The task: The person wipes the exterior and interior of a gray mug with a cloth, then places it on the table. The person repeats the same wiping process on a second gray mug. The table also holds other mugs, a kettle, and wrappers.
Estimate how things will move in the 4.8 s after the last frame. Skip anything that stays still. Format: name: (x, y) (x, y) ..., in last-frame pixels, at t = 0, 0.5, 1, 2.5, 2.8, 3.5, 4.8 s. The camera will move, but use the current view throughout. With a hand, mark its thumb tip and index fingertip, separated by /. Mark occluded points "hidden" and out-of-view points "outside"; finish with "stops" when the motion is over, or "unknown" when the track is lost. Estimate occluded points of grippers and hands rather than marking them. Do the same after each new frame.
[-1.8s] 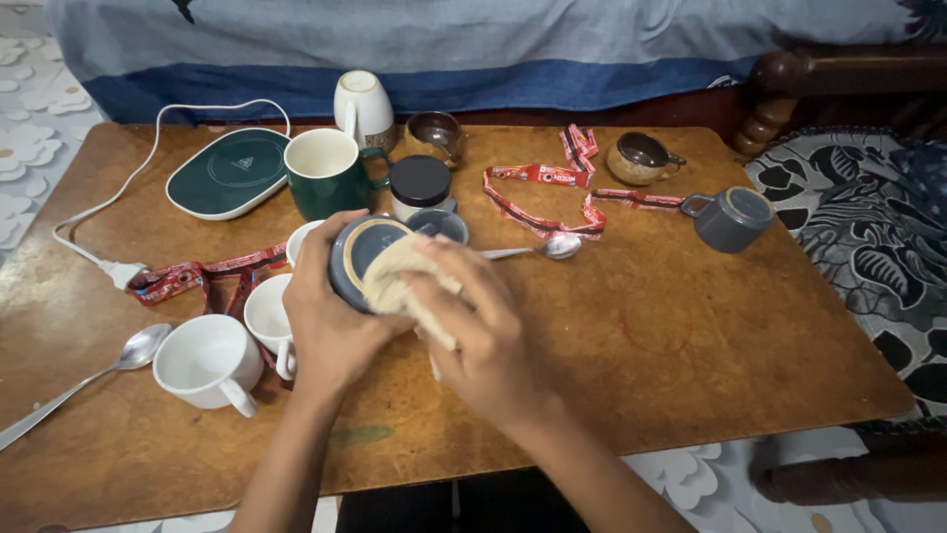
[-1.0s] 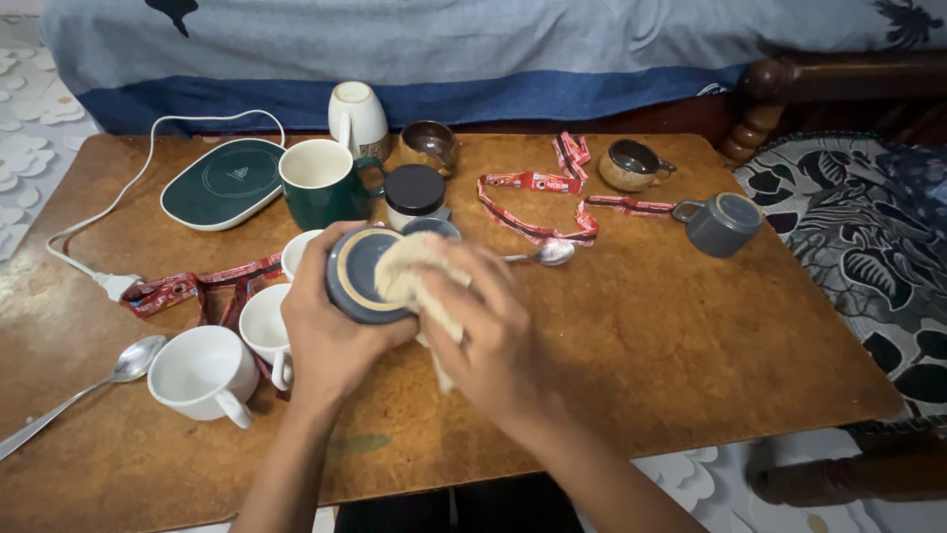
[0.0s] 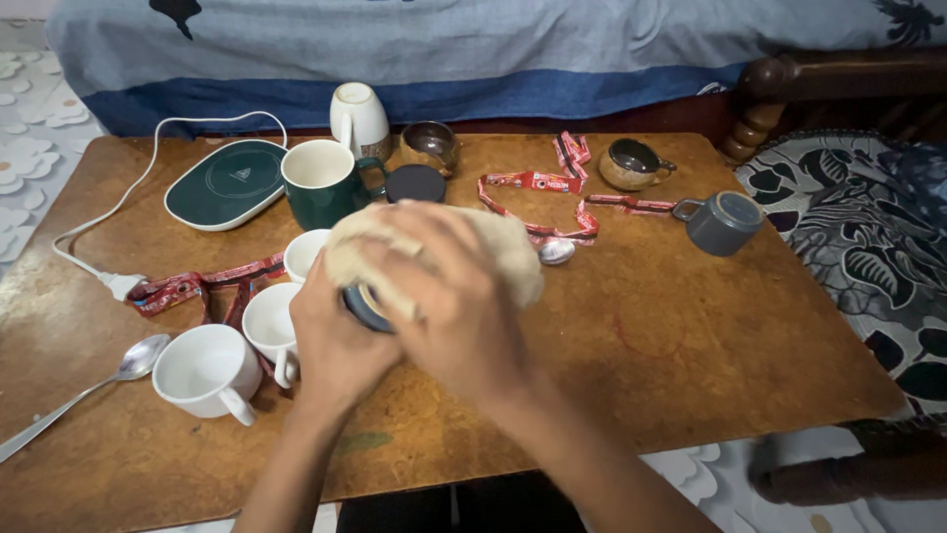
gray ceramic mug: (370, 296) (371, 278) (332, 252) (331, 244) (342, 259) (363, 257) (367, 279)
beige cloth: (436, 249) (412, 250) (418, 313) (384, 244) (390, 321) (426, 223) (455, 199)
left hand: (426, 301)/(381, 229) (415, 319)/(357, 225) (308, 255)/(332, 216) (284, 236)/(347, 221) (302, 257)/(352, 241) (336, 246)/(365, 240) (326, 242)/(398, 259)
right hand: (381, 277)/(363, 239) (411, 266)/(399, 217) (432, 304)/(421, 269) (377, 294)/(354, 258) (373, 280)/(368, 249) (410, 285)/(391, 273) (418, 316)/(414, 305)

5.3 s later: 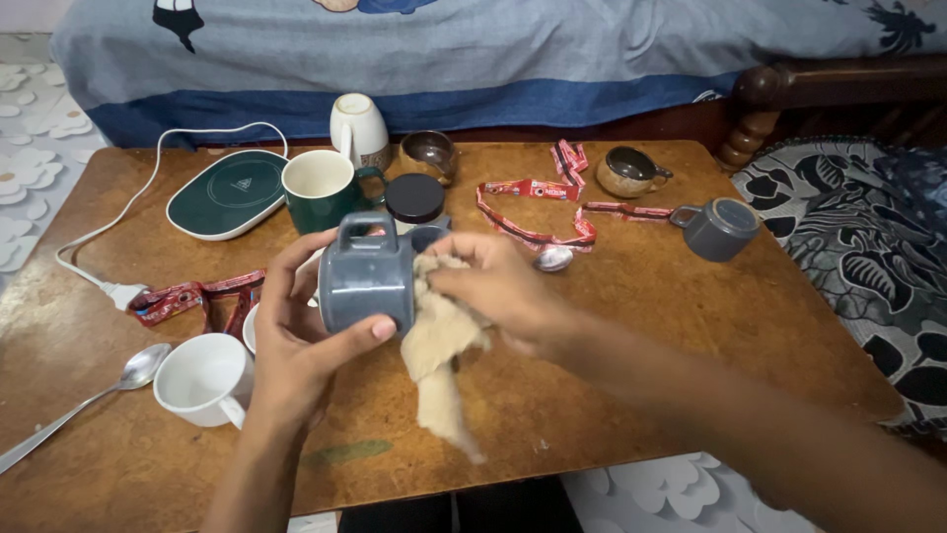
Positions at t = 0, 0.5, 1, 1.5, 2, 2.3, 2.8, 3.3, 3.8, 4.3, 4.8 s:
gray ceramic mug: (365, 283) (348, 289) (348, 282) (343, 292) (376, 294) (350, 276) (340, 280) (355, 299) (347, 252) (359, 297) (340, 249)
beige cloth: (440, 341) (371, 294) (402, 279) (432, 355) (414, 301) (464, 189) (404, 350) (371, 243) (353, 312) (384, 242) (351, 327)
left hand: (386, 326)/(334, 233) (301, 264)/(362, 260) (327, 287)/(332, 243) (346, 309)/(313, 239) (346, 271)/(391, 267) (286, 254)/(370, 249) (279, 265)/(373, 264) (293, 259)/(381, 266) (269, 254)/(354, 249) (306, 278)/(380, 263) (269, 267)/(351, 252)
right hand: (423, 275)/(413, 265) (396, 336)/(377, 319) (400, 315)/(388, 279) (413, 315)/(395, 278) (406, 294)/(403, 289) (500, 167)/(510, 119) (402, 388)/(372, 374) (407, 241)/(359, 205) (370, 370)/(330, 349) (389, 241)/(363, 190) (379, 368)/(346, 339)

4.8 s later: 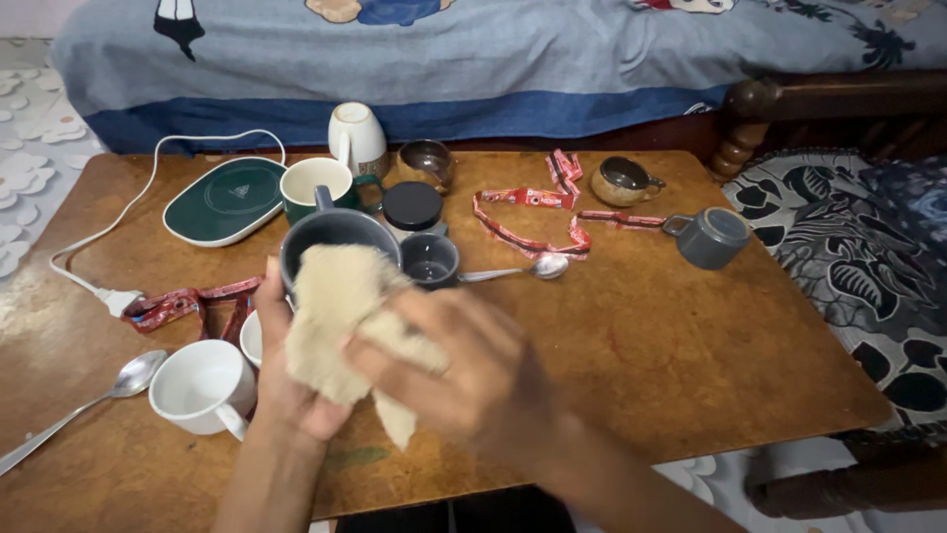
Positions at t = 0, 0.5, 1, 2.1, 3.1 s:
gray ceramic mug: (339, 252) (356, 322) (374, 337) hidden (305, 293)
beige cloth: (352, 329) (373, 255) (364, 277) (366, 337) (386, 324)
left hand: (267, 269)/(349, 254) (323, 305)/(360, 272) (371, 324)/(367, 273) (266, 299)/(340, 258) (254, 303)/(297, 261)
right hand: (380, 370)/(348, 341) (424, 270)/(369, 234) (387, 311)/(356, 291) (391, 319)/(346, 286) (391, 272)/(378, 237)

